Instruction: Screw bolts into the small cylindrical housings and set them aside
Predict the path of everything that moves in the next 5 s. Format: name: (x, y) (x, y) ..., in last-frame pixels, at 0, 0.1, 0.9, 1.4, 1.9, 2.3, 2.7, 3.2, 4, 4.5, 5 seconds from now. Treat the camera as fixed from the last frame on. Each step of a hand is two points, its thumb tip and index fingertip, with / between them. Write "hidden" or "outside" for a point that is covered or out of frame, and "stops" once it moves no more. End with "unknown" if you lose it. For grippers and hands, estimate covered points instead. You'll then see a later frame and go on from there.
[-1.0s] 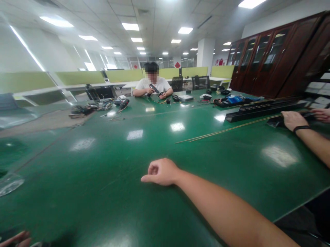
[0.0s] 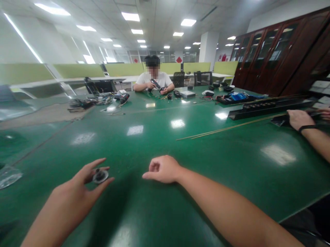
small cylindrical metal housing with black stem: (100, 176) (122, 161) (142, 167) (139, 169) stops
left hand: (118, 172)/(112, 157) (131, 167)/(125, 157) (146, 171)/(145, 159) (146, 172)/(144, 164) (146, 172)/(145, 163) (146, 173)/(144, 164) (146, 173)/(145, 168) stops
right hand: (142, 178)/(151, 174) (143, 178)/(152, 174) (146, 179)/(153, 175) (147, 177)/(150, 168) (152, 170)/(150, 162) (149, 171)/(147, 167) (147, 173)/(147, 169) (148, 172)/(148, 170) stops

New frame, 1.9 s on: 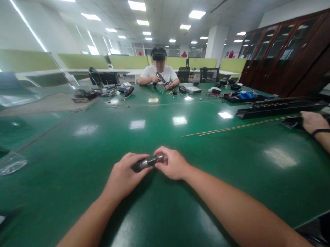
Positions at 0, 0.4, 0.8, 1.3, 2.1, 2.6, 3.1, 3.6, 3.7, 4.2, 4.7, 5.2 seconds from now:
right hand: (156, 165)/(154, 157) (153, 166)/(151, 162) (152, 168)/(152, 164) (153, 167)/(152, 165) (152, 168)/(154, 166) stops

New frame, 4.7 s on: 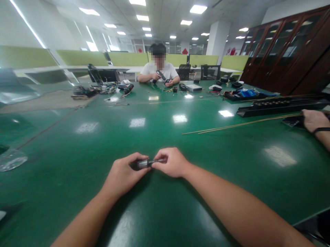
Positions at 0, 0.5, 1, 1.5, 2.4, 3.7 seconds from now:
small cylindrical metal housing with black stem: (143, 163) (141, 163) (139, 163) (138, 162) (119, 148) (38, 246)
left hand: (150, 166)/(148, 161) (149, 167)/(146, 161) (147, 166)/(144, 160) (145, 165)/(142, 159) (128, 146)/(123, 142) (152, 190)/(157, 178)
right hand: (153, 165)/(154, 163) (153, 165)/(155, 163) (154, 164)/(156, 161) (154, 162)/(156, 160) (152, 167)/(155, 164) (162, 186)/(165, 180)

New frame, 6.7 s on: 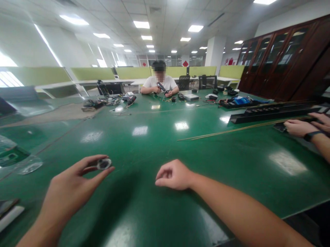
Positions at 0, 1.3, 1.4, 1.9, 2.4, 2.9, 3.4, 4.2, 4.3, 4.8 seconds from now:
small cylindrical metal housing with black stem: (104, 164) (155, 168) (155, 168) (154, 166) stops
left hand: (111, 167)/(104, 159) (159, 172)/(162, 166) (158, 171)/(161, 165) (160, 170)/(162, 165) (159, 169)/(160, 159) (160, 170)/(160, 164) stops
right hand: (155, 185)/(157, 181) (161, 177)/(162, 171) (160, 177)/(161, 171) (166, 171)/(163, 162) (166, 169)/(163, 159) (165, 169)/(161, 166) (164, 170)/(160, 167) stops

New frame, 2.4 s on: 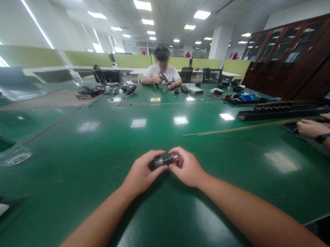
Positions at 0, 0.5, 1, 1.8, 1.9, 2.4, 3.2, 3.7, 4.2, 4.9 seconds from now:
small cylindrical metal housing with black stem: (159, 162) (160, 163) (160, 164) (160, 165) (159, 165) (159, 164) (157, 165) (156, 164) (155, 164) (148, 158)
small metal bolt: (175, 158) (177, 161) (176, 163) (175, 163) (175, 164) (175, 163) (175, 163) (174, 163) (173, 163) (170, 163)
left hand: (165, 166)/(165, 155) (166, 168)/(166, 160) (165, 167)/(165, 162) (165, 168)/(165, 163) (165, 168)/(165, 162) (164, 168)/(164, 162) (163, 168)/(163, 162) (162, 169)/(161, 162) (161, 167)/(160, 161) (156, 161)/(152, 156)
right hand: (171, 166)/(168, 155) (170, 166)/(166, 163) (170, 168)/(166, 164) (168, 168)/(165, 167) (168, 168)/(166, 166) stops

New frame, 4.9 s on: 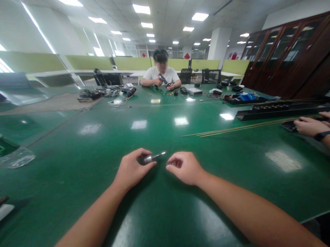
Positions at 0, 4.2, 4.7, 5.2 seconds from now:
small cylindrical metal housing with black stem: (148, 159) hidden (164, 165) (165, 167)
right hand: (167, 168)/(167, 166) (158, 200)/(159, 195) (171, 174)/(172, 171) (171, 178)/(172, 176)

